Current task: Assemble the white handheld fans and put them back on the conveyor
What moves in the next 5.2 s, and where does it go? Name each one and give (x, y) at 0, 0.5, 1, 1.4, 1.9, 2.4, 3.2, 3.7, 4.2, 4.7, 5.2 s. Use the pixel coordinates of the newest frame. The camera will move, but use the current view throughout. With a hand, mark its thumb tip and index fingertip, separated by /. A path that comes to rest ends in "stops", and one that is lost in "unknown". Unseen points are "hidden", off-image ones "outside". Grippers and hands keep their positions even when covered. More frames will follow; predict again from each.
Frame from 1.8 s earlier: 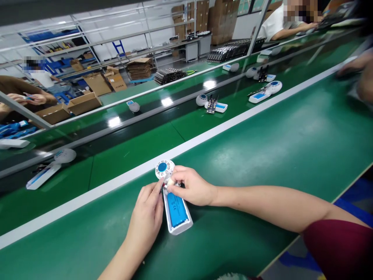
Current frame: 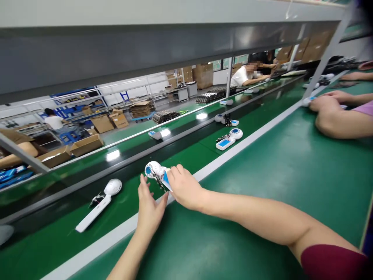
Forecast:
white handheld fan with blue battery: (162, 177) (176, 252) (184, 264) (173, 272) (166, 278) (169, 270) (175, 271) (176, 264) (183, 256) (194, 251) (197, 251)
left hand: (165, 192)/(142, 175) (168, 250)/(167, 242) (168, 257)/(175, 247) (164, 251)/(168, 245) (157, 264)/(162, 237) (162, 265)/(166, 238) (173, 273)/(174, 244) (167, 269)/(170, 240) (175, 265)/(175, 241) (177, 266)/(173, 235) (178, 271)/(170, 231)
right hand: (173, 183)/(169, 177) outside/(189, 260) (178, 257)/(171, 246) (171, 252)/(172, 258) (168, 249)/(173, 257) (171, 247)/(178, 257) (175, 250)/(185, 262) (175, 249)/(183, 262) (176, 243)/(183, 256) (179, 243)/(184, 254) (181, 246)/(183, 256)

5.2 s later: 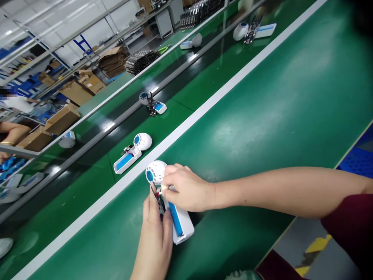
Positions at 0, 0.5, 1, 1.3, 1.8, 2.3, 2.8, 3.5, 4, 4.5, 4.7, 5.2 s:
white handheld fan with blue battery: (169, 202) (168, 203) (167, 202) (167, 203) (164, 204) (166, 203) (169, 201) (170, 204) (132, 132) (121, 142) stops
white handheld fan with blue battery: (153, 103) (153, 103) (153, 103) (153, 103) (153, 103) (153, 103) (153, 103) (153, 103) (129, 144) (89, 211) (144, 227) (134, 234)
left hand: (167, 209)/(155, 183) (161, 210)/(154, 187) (161, 210)/(157, 186) (162, 209)/(157, 185) (158, 208)/(155, 185) (160, 208)/(157, 186) (168, 210)/(156, 186) (168, 213)/(161, 189) unknown
right hand: (167, 192)/(170, 198) (165, 194)/(173, 200) (164, 194)/(171, 199) (165, 192)/(172, 198) (162, 194)/(170, 201) (164, 193)/(170, 201) (165, 191)/(174, 198) (164, 195)/(171, 203) (145, 142)/(142, 134) (134, 207)/(134, 161) (165, 196)/(155, 174) (166, 195)/(161, 177)

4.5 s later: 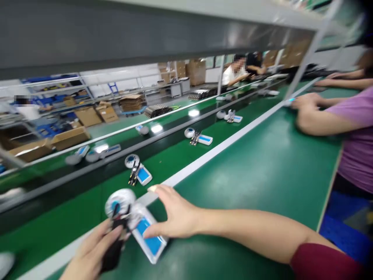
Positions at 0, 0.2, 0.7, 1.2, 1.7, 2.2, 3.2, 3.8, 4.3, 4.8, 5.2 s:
white handheld fan with blue battery: (137, 223) (168, 254) (165, 254) (159, 255) (157, 265) (154, 268) (166, 248) (34, 226) stops
white handheld fan with blue battery: (199, 137) (199, 137) (199, 137) (199, 137) (199, 137) (199, 137) (199, 137) (138, 171) (153, 198) (167, 231) (163, 235)
left hand: (117, 222)/(122, 221) (150, 236)/(148, 215) (155, 258)/(158, 249) (153, 253)/(161, 248) (145, 253)/(146, 226) (148, 262)/(153, 233) (155, 268)/(159, 238) (119, 199)/(109, 181) (137, 211)/(143, 205) (160, 243)/(162, 241) (152, 242)/(154, 233)
right hand: (145, 241)/(148, 191) (169, 239)/(161, 210) (170, 238)/(167, 215) (164, 251)/(161, 253) (159, 245)/(162, 257) (156, 244)/(165, 257) (162, 243)/(166, 258) (145, 182)/(144, 169) (165, 213)/(159, 195) (175, 252)/(170, 234) (162, 235)/(166, 242)

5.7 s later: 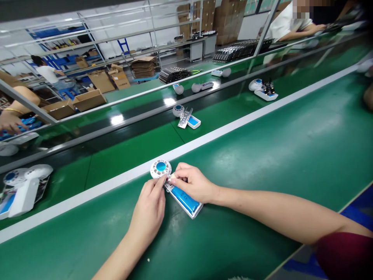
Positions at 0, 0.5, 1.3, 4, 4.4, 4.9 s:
white handheld fan with blue battery: (175, 189) (178, 187) (182, 185) (70, 159) stops
white handheld fan with blue battery: (186, 117) (186, 117) (186, 117) (175, 177) (183, 184) (180, 189)
left hand: (164, 191)/(168, 175) (167, 194)/(170, 178) (171, 196)/(175, 176) unknown
right hand: (172, 179)/(179, 188) (174, 182)/(180, 190) (179, 184)/(179, 187) (168, 181)/(167, 151) (182, 180)/(178, 165) (181, 189)/(175, 189)

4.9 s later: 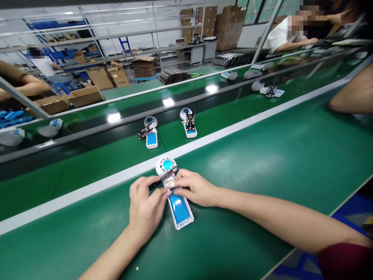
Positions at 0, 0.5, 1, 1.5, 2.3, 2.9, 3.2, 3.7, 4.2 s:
white handheld fan with blue battery: (174, 192) (166, 194) (166, 199) (169, 203) (84, 155) (14, 192) stops
white handheld fan with blue battery: (189, 123) (189, 123) (189, 123) (189, 123) (140, 139) (158, 154) (171, 180) (167, 188) (165, 189)
left hand: (166, 192)/(167, 190) (154, 189)/(156, 174) (157, 197)/(162, 182) (157, 208)/(163, 189) (95, 158)/(83, 148) (154, 156)/(156, 152) (157, 188)/(169, 177) (154, 194)/(164, 187) (152, 195)/(160, 187)
right hand: (175, 191)/(169, 191) (166, 186)/(173, 192) (164, 188)/(171, 195) (166, 195)/(174, 203) (131, 159)/(146, 135) (173, 172)/(162, 155) (186, 201)/(180, 177) (185, 213)/(177, 190) (167, 187)/(160, 184)

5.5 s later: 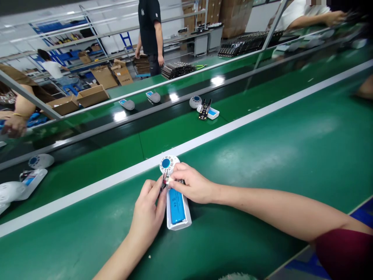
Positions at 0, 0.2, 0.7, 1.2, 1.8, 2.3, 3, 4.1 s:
white handheld fan with blue battery: (174, 192) (177, 192) (185, 197) (143, 152) (102, 152) stops
white handheld fan with blue battery: (205, 108) (205, 108) (205, 108) (205, 108) (167, 140) (186, 182) (188, 190) (182, 192)
left hand: (165, 191)/(168, 175) (168, 193)/(169, 175) (167, 200)/(171, 180) (145, 172)/(148, 163) (170, 161)/(152, 141) (165, 186)/(181, 178) (177, 189)/(178, 191) (167, 188)/(171, 173)
right hand: (170, 183)/(177, 190) (173, 183)/(181, 190) (175, 186)/(180, 193) (173, 135)/(173, 123) (180, 154)/(174, 138) (195, 201)/(193, 186) (188, 191)/(182, 186) (175, 181)/(181, 187)

